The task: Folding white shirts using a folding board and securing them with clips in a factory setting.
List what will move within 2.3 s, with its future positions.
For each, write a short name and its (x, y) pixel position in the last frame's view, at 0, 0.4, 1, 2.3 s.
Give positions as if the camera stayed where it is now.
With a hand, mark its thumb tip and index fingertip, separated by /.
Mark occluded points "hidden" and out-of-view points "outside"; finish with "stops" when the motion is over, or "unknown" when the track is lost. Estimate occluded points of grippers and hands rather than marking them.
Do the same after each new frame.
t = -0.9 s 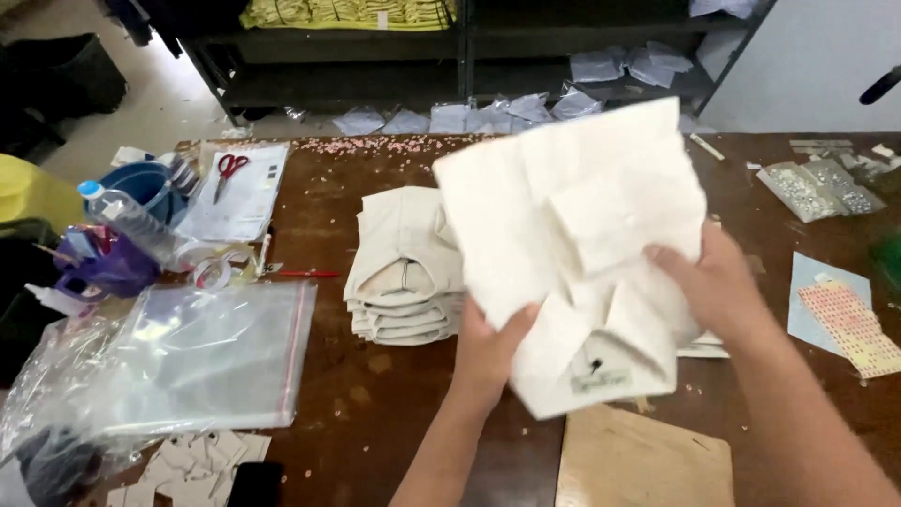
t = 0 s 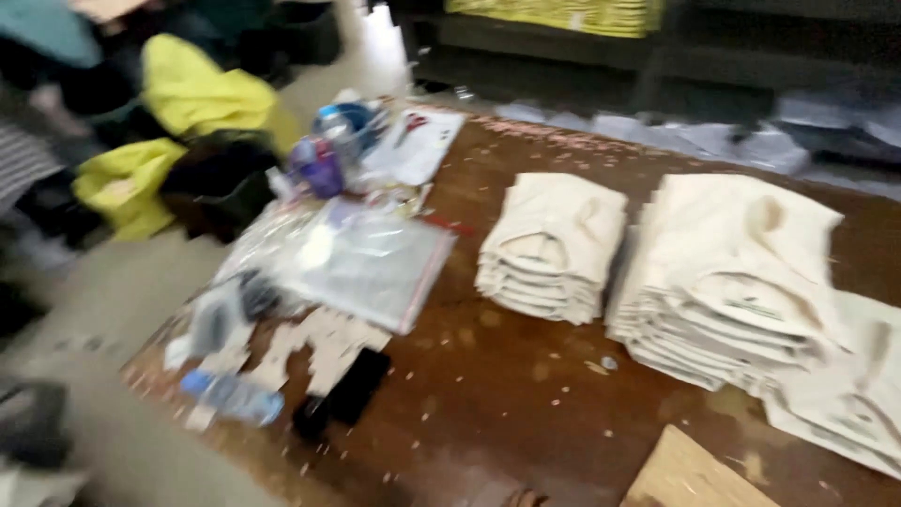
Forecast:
left hand: (545, 458)/(538, 430) outside outside unknown

